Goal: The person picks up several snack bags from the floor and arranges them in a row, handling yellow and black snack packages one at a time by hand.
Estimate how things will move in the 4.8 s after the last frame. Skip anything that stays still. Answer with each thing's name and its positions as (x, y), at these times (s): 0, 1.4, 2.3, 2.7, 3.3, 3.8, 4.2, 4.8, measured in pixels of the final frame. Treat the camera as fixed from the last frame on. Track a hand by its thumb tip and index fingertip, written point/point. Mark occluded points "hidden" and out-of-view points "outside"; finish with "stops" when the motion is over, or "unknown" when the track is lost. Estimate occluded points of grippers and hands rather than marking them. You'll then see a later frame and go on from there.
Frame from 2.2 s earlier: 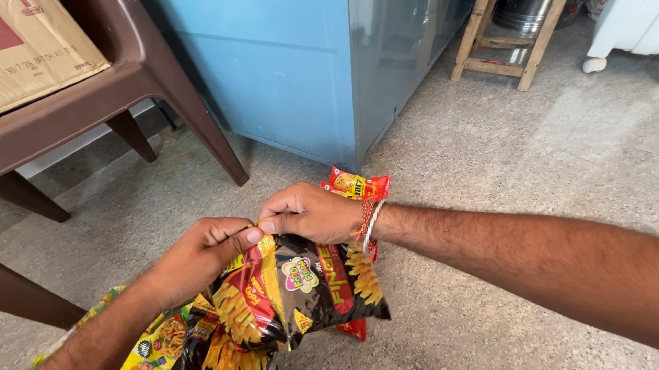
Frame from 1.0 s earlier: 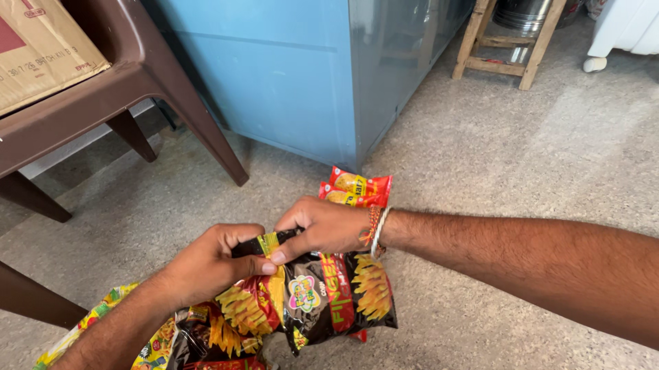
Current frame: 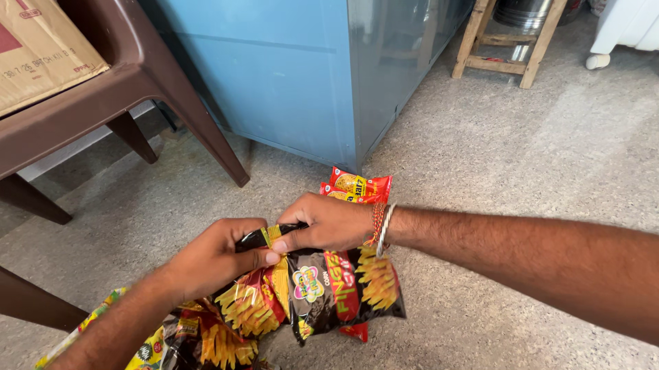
black Finger Chips packet: (342, 288) (347, 288) (340, 291) (345, 294) (340, 299) (341, 300) (342, 302) (350, 294)
black Finger Chips packet: (245, 302) (246, 310) (244, 304) (241, 313) (245, 309) (244, 307) (246, 310) (247, 321)
strip of black Finger Chips packets: (216, 346) (231, 345) (224, 346) (224, 349) (229, 350) (232, 352) (234, 355) (237, 363)
left hand: (278, 256)/(269, 262) (285, 295)/(282, 279) (280, 277)/(270, 273) (283, 299)/(285, 289) (280, 291)/(274, 277) (282, 287)/(269, 280) (284, 289)/(268, 283) (288, 313)/(285, 293)
right hand: (279, 251)/(293, 251) (292, 285)/(310, 273) (290, 270)/(296, 268) (297, 295)/(304, 280) (294, 285)/(296, 283) (293, 281)/(290, 281) (293, 282)/(288, 283) (300, 299)/(302, 289)

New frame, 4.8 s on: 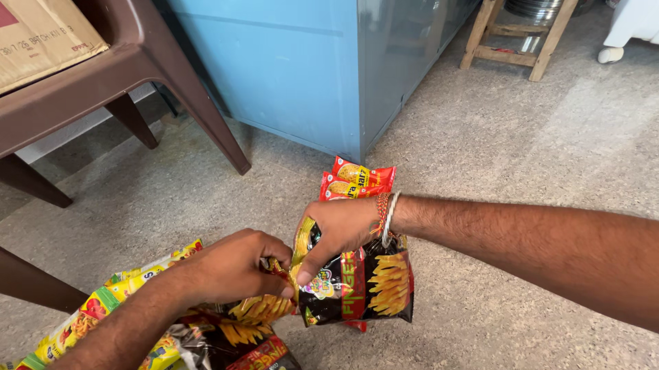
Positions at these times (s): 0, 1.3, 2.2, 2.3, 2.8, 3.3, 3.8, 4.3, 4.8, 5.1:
black Finger Chips packet: (354, 281) (353, 280) (353, 276) (355, 271) (368, 261) (436, 218) (430, 200) (423, 188) (420, 201) (435, 203)
black Finger Chips packet: (250, 305) (244, 305) (236, 301) (234, 298) (223, 299) (253, 299) (319, 291) (319, 284) (318, 285) (310, 285)
strip of black Finger Chips packets: (240, 346) (229, 353) (231, 354) (230, 353) (220, 353) (243, 346) (284, 306) (290, 299) (289, 301) (290, 311)
left hand: (291, 298)/(288, 279) (283, 288)/(284, 275) (275, 274)/(284, 270) (276, 271)/(280, 271) (262, 268)/(267, 268) (299, 273)/(302, 273) (355, 281)/(357, 276) (354, 276)/(355, 271) (353, 277)/(354, 272) (343, 271)/(345, 267)
right hand: (304, 285)/(306, 275) (311, 277)/(307, 271) (312, 268)/(296, 265) (317, 262)/(309, 255) (334, 249)/(338, 244) (401, 214)/(399, 201) (402, 207)/(406, 197) (416, 201)/(421, 175) (413, 224)/(425, 196) (418, 179)/(429, 163)

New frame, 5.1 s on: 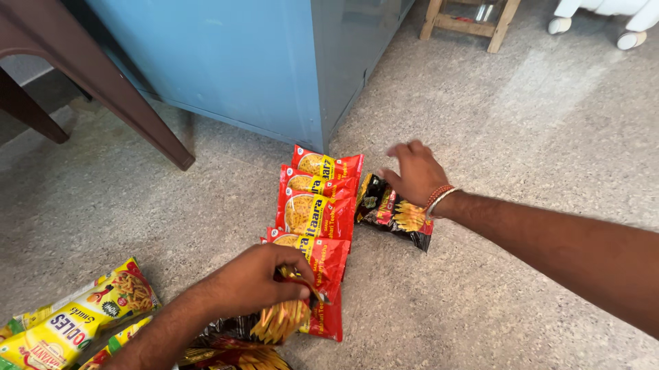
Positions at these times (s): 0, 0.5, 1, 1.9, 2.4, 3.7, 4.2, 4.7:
black Finger Chips packet: (266, 320) (240, 306) (261, 243) (304, 320) (340, 331) (310, 320) (309, 321) (334, 320)
strip of black Finger Chips packets: (242, 360) outside outside outside outside outside outside outside
left hand: (305, 297)/(307, 289) (264, 247)/(253, 214) (230, 324)/(243, 304) (239, 336)/(260, 323) (232, 325)/(229, 343) (205, 263)/(221, 290) (182, 243)/(191, 275) (233, 310)/(205, 315)
right hand: (382, 172)/(392, 153) (257, 309)/(255, 262) (283, 224)/(288, 222) (228, 338)/(217, 289) (237, 334)/(261, 322) (211, 270)/(240, 280) (198, 258)/(212, 274) (233, 307)/(253, 299)

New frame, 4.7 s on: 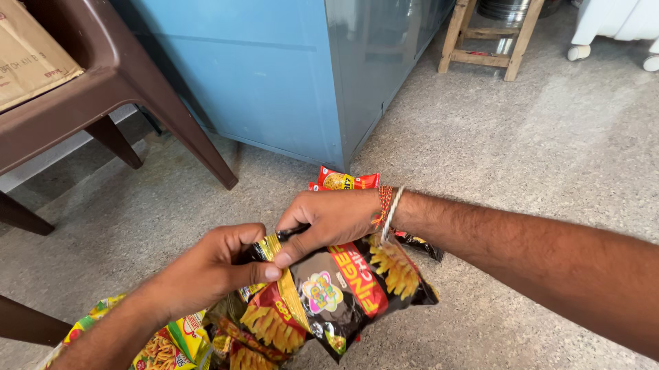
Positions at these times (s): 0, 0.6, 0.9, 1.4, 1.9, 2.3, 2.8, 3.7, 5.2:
black Finger Chips packet: (352, 283) (349, 280) (349, 286) (346, 288) (346, 288) (352, 278) (350, 283) (353, 298) (350, 297)
strip of black Finger Chips packets: (266, 319) (257, 318) (257, 308) (254, 307) (253, 307) (259, 299) (255, 316) (254, 309) (248, 312)
left hand: (278, 272)/(259, 274) (278, 286)/(285, 278) (281, 292)/(276, 291) (279, 281)/(271, 277) (280, 280)/(266, 274) (287, 277)/(274, 267) (286, 299)/(280, 292) (283, 283)/(280, 273) (284, 296)/(285, 281)
right hand: (281, 261)/(293, 263) (276, 255)/(287, 253) (283, 296)/(307, 274) (285, 280)/(294, 278) (284, 276)/(283, 275) (290, 270)/(300, 267) (293, 284)/(310, 266) (297, 278)/(293, 275) (297, 287)/(295, 287)

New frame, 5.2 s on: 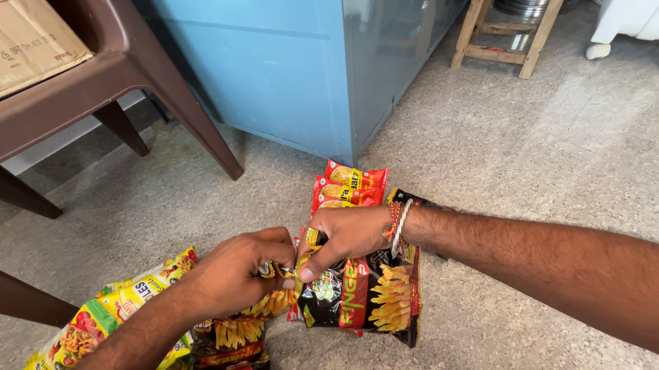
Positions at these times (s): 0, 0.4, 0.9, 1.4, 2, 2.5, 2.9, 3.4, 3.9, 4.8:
black Finger Chips packet: (358, 292) (355, 283) (369, 273) (364, 275) (362, 271) (369, 262) (373, 262) (384, 257) (406, 247) (425, 290)
strip of black Finger Chips packets: (255, 302) (249, 292) (250, 307) (244, 305) (238, 307) (232, 302) (235, 300) (237, 295) (245, 285) (274, 259)
left hand: (292, 288)/(293, 273) (290, 268)/(281, 262) (285, 291)/(298, 273) (280, 290)/(291, 270) (284, 286)/(277, 273) (284, 281)/(277, 275) (287, 277)/(284, 269) (284, 270)/(282, 266) (270, 262)/(271, 259) (280, 253)/(279, 233)
right hand: (305, 280)/(303, 280) (305, 256)/(301, 262) (316, 273)/(305, 271) (314, 271)/(299, 271) (320, 260)/(319, 259) (327, 252)/(327, 247) (331, 247)/(334, 245) (338, 246)/(341, 243) (373, 249)/(370, 235) (298, 228)/(308, 225)

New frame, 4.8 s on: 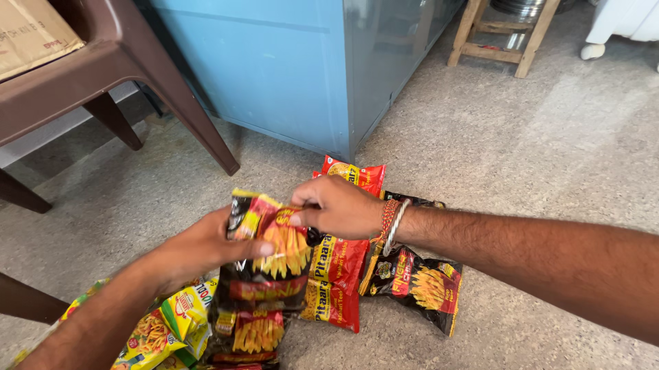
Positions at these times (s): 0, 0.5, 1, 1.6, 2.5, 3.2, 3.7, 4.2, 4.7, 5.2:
strip of black Finger Chips packets: (268, 253) (280, 234) (308, 291) (328, 281) (338, 272) (348, 270) (348, 283) (344, 282) (350, 281) (345, 293)
left hand: (274, 247)/(273, 227) (247, 279)/(256, 276) (271, 281)/(284, 277) (271, 275)/(284, 277) (266, 221)/(274, 236) (289, 252)/(296, 250) (295, 280)/(279, 273) (286, 265)/(275, 255) (289, 294)/(286, 274) (291, 299)/(283, 286)
right hand: (293, 222)/(303, 219) (323, 202)/(328, 200) (262, 296)/(248, 246) (274, 263)/(294, 254) (278, 216)/(274, 228) (286, 221)/(290, 228) (304, 281)/(311, 267) (296, 263)/(299, 258) (301, 267)/(312, 262) (303, 291)/(315, 275)

